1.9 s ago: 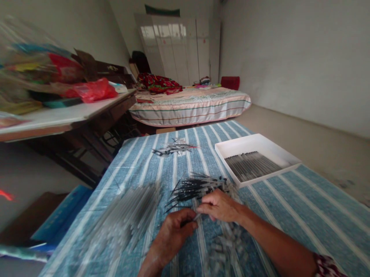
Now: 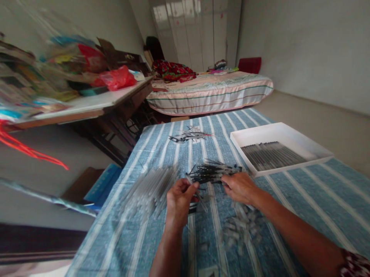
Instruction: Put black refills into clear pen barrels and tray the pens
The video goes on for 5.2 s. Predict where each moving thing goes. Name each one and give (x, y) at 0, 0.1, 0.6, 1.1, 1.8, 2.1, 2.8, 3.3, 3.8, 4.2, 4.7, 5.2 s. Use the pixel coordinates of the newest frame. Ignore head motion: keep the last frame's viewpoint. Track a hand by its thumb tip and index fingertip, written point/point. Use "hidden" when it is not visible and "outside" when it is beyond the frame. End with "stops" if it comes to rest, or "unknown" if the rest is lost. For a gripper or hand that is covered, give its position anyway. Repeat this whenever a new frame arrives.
clear pen barrel: (196, 192) (195, 192) (196, 193) (195, 194) (194, 191) (195, 190) (197, 189) (200, 188) (200, 187) (215, 173) (270, 147) (270, 147)
left hand: (199, 183)/(194, 186) (195, 181)/(191, 185) (194, 181)/(191, 186) (192, 181)/(189, 185) (184, 180)/(182, 183) (185, 180)/(183, 184) (188, 181)/(186, 183) (191, 181)/(188, 184) (196, 180)/(194, 183) (211, 183)/(207, 181) (215, 185)/(212, 186) (217, 188)/(214, 189)
right hand: (226, 185)/(225, 185) (224, 185)/(224, 185) (217, 198)/(218, 201) (217, 200)/(214, 196) (212, 200)/(215, 197) (210, 200)/(214, 197) (209, 195)/(210, 191) (210, 194)/(211, 192) (206, 194)/(210, 198) (227, 178)/(231, 181) (274, 150)/(275, 152) (273, 151)/(275, 155)

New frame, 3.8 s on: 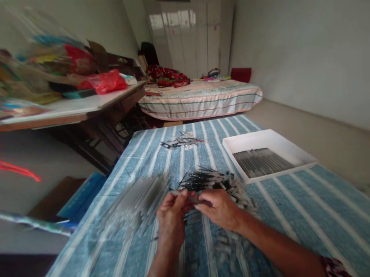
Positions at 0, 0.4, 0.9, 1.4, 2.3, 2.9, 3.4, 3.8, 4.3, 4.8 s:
clear pen barrel: (191, 199) (207, 182) (262, 154) (261, 154) hidden hidden hidden hidden hidden hidden
left hand: (187, 191)/(185, 195) (203, 194)/(199, 192) (207, 196)/(205, 197) (209, 199)/(207, 199) (213, 202)/(210, 205) (213, 204)/(211, 207) (214, 204)/(212, 208) stops
right hand: (198, 206)/(202, 210) (220, 188)/(223, 191) (266, 158)/(266, 160) (264, 158)/(267, 162) (255, 149)/(243, 145) (255, 149)/(244, 144) (255, 150)/(245, 146) (255, 149)/(245, 146) (252, 149)/(242, 147) (252, 147)/(242, 144)

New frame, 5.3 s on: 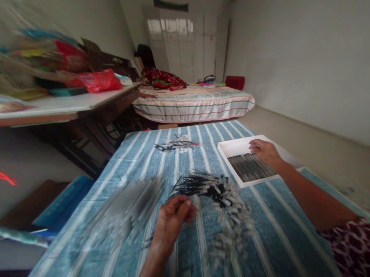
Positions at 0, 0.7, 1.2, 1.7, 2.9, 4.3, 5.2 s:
clear pen barrel: hidden hidden hidden hidden hidden (175, 212) (190, 209)
left hand: (192, 202)/(191, 203) (191, 201)/(190, 203) (192, 203)/(191, 205) (173, 199)/(172, 198) (158, 211)/(160, 210) (181, 213)/(188, 204) (193, 216)/(198, 201)
right hand: (254, 149)/(248, 145) (261, 160)/(256, 158) (260, 161)/(258, 161) (258, 161)/(256, 162) (207, 211)/(207, 213) (229, 196)/(230, 199) (217, 200)/(218, 202)

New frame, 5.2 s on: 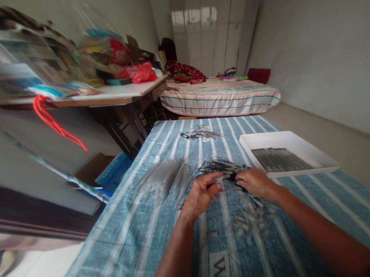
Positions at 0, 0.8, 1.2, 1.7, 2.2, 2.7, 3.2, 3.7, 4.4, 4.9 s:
clear pen barrel: (218, 181) (220, 181) (221, 181) (221, 181) (221, 184) (223, 184) (223, 185) (224, 189) (226, 191) (227, 190)
left hand: (221, 186)/(224, 176) (223, 187)/(226, 177) (224, 185)/(225, 177) (225, 186)/(226, 179) (224, 189)/(227, 188) (225, 190)/(229, 193) (225, 190)/(229, 193) (227, 195)/(230, 196) (228, 197)/(231, 198) (228, 197)/(231, 199)
right hand: (238, 181)/(238, 183) (230, 173)/(228, 173) (228, 174)/(227, 174) (227, 176)/(226, 176) (227, 181)/(223, 181) (226, 183)/(234, 191) (225, 184)/(228, 187) (228, 183)/(236, 193) (229, 187)/(235, 193) (230, 188)/(234, 192)

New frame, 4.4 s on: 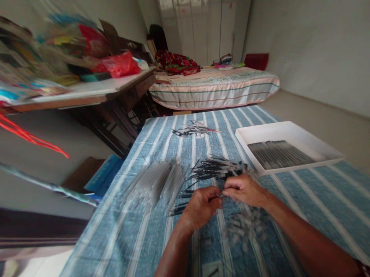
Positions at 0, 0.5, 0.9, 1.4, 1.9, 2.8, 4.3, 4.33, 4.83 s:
clear pen barrel: (220, 195) (221, 195) (222, 193) (208, 180) (203, 184) (202, 183) (208, 180) (211, 179) (277, 144)
left hand: (222, 202)/(225, 203) (222, 202)/(226, 205) (220, 199)/(224, 204) (210, 186)/(209, 191) (209, 179)/(205, 181) (194, 174)/(192, 176) (208, 175)/(209, 179) (207, 174)/(208, 178) (186, 173)/(184, 174)
right hand: (223, 191)/(230, 197) (224, 192)/(229, 195) (225, 187)/(232, 193) (243, 205)/(242, 206) (230, 194)/(228, 195) (223, 194)/(222, 190) (216, 187)/(222, 193) (221, 182)/(226, 188) (285, 148)/(284, 150)

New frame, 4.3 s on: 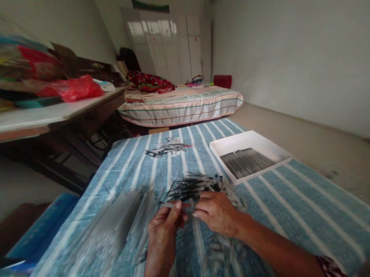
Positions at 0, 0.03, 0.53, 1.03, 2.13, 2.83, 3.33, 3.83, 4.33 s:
clear pen barrel: (184, 208) (186, 206) (247, 154) hidden hidden hidden hidden hidden hidden
clear pen barrel: hidden hidden hidden hidden hidden (149, 205) (166, 217) (169, 219) (178, 223)
black pen refill: hidden hidden hidden hidden hidden (187, 218) (197, 203) (199, 204) (195, 211)
left hand: (182, 203)/(184, 207) (181, 202)/(183, 205) (160, 204)/(158, 205) (154, 205)/(153, 207) (156, 221)/(156, 223) (157, 219)/(160, 213) (168, 221)/(173, 213) (170, 224)/(177, 216) (180, 229)/(187, 221)
right hand: (193, 214)/(201, 219) (197, 207)/(204, 212) (254, 157)/(254, 159) unknown

